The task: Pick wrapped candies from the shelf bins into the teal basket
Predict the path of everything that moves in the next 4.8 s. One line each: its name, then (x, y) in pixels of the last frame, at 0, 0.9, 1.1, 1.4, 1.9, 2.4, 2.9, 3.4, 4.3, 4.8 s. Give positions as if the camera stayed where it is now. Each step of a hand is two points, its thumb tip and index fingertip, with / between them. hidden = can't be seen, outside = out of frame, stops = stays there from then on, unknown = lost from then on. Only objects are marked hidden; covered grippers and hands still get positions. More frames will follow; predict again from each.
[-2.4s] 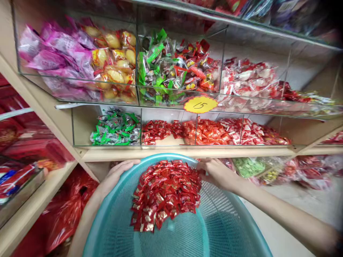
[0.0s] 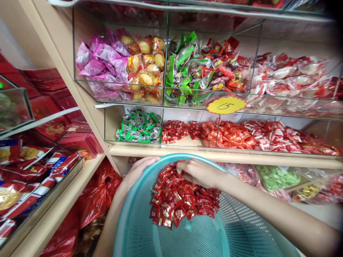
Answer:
teal plastic basket: (196, 223) (194, 207) (193, 208) (188, 212) (199, 219) (204, 229) (198, 228) (198, 228) stops
dark red wrapped candy: hidden hidden hidden hidden hidden (182, 155) (152, 193) hidden hidden hidden
right hand: (187, 174)/(181, 176) (174, 138)/(174, 139) (169, 140)/(171, 138) (171, 142)/(172, 138) (183, 143)/(183, 140) (188, 158)/(188, 155) (157, 190)/(158, 193) (167, 207)/(167, 210) (165, 171)/(162, 172) (167, 170)/(167, 172)

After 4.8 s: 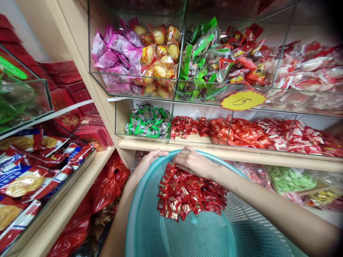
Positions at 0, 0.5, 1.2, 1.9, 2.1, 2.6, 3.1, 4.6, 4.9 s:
teal plastic basket: (206, 219) (205, 216) (199, 213) (206, 215) (205, 214) (205, 211) (205, 203) (203, 213) (202, 213)
right hand: (176, 165)/(175, 167) (179, 160)/(177, 161) (180, 137)/(186, 132) (208, 156)/(203, 152) (208, 159)/(202, 155) (201, 159)/(196, 158) (184, 128)/(183, 130) (190, 131)/(190, 124) (244, 197)/(242, 194)

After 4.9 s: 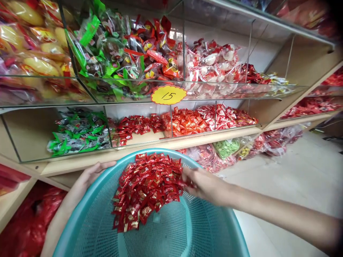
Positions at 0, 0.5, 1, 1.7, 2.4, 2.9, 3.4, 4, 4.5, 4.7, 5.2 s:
teal plastic basket: (155, 218) (157, 220) (159, 220) (162, 210) (151, 191) (159, 190) (160, 190) (161, 203) (162, 206) (162, 207) (162, 210)
dark red wrapped candy: (182, 183) (182, 192) (180, 193) (186, 198) hidden hidden hidden hidden hidden hidden hidden
dark red wrapped candy: hidden hidden hidden hidden hidden hidden hidden hidden (134, 134) (134, 132) (157, 162)
left hand: (103, 162)/(115, 162) (105, 163)/(117, 162) (106, 164)/(117, 159) (110, 162)/(121, 160) (112, 162)/(123, 162) (111, 162)/(123, 163) stops
right hand: (187, 186)/(186, 183) (187, 200)/(184, 198) (185, 195)/(178, 198) (184, 187)/(187, 189) (122, 126)/(129, 124) (135, 122)/(139, 122) (136, 132)/(142, 132) (134, 144)/(131, 141) (139, 144)/(135, 142) (135, 137)/(135, 136) (160, 164)/(159, 166)

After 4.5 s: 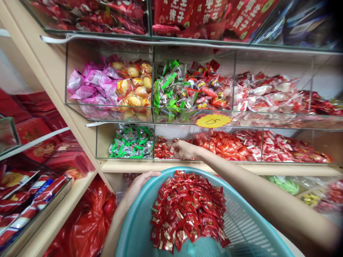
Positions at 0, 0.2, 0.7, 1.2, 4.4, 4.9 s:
dark red wrapped candy: (173, 148) (176, 147) (195, 181) (185, 184) hidden hidden
right hand: (175, 158)/(172, 155) (176, 152)/(176, 151) (199, 184)/(196, 186) (188, 189)/(189, 191) unknown

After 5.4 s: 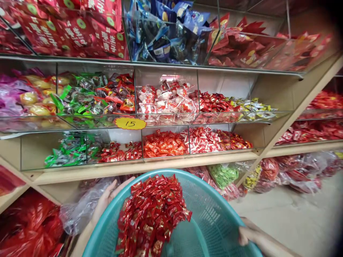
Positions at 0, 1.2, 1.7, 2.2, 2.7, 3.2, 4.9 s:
teal plastic basket: (174, 230) (172, 210) (174, 224) (172, 223) (171, 224) (172, 212) (172, 214)
orange wrapped candy: hidden hidden hidden (163, 151) (178, 195) (171, 184) (171, 184)
left hand: (120, 180)/(136, 177) (139, 177)/(144, 171) (139, 178)/(144, 172) stops
right hand: (238, 236)/(230, 230) (194, 167)/(198, 169) (165, 153)/(163, 152) (169, 163)/(168, 152) (184, 203)/(178, 191) (170, 145)/(164, 143) (171, 147)/(170, 145)

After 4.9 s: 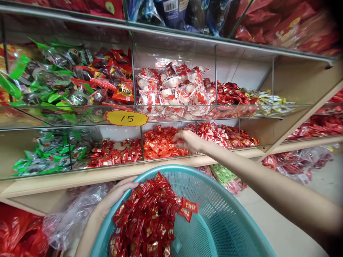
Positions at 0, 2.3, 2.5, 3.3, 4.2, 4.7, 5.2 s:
teal plastic basket: (181, 227) hidden (182, 234) (183, 238) (182, 230) (180, 238) (180, 239)
orange wrapped candy: hidden hidden (180, 144) (198, 208) (200, 212) stops
orange wrapped candy: hidden hidden hidden hidden hidden (189, 146) (193, 192)
right hand: (176, 146)/(174, 143) (180, 156)/(180, 152) (180, 155)/(180, 150) (201, 212)/(199, 207) (179, 155)/(176, 152) (188, 151)/(187, 148) (197, 200)/(195, 192)

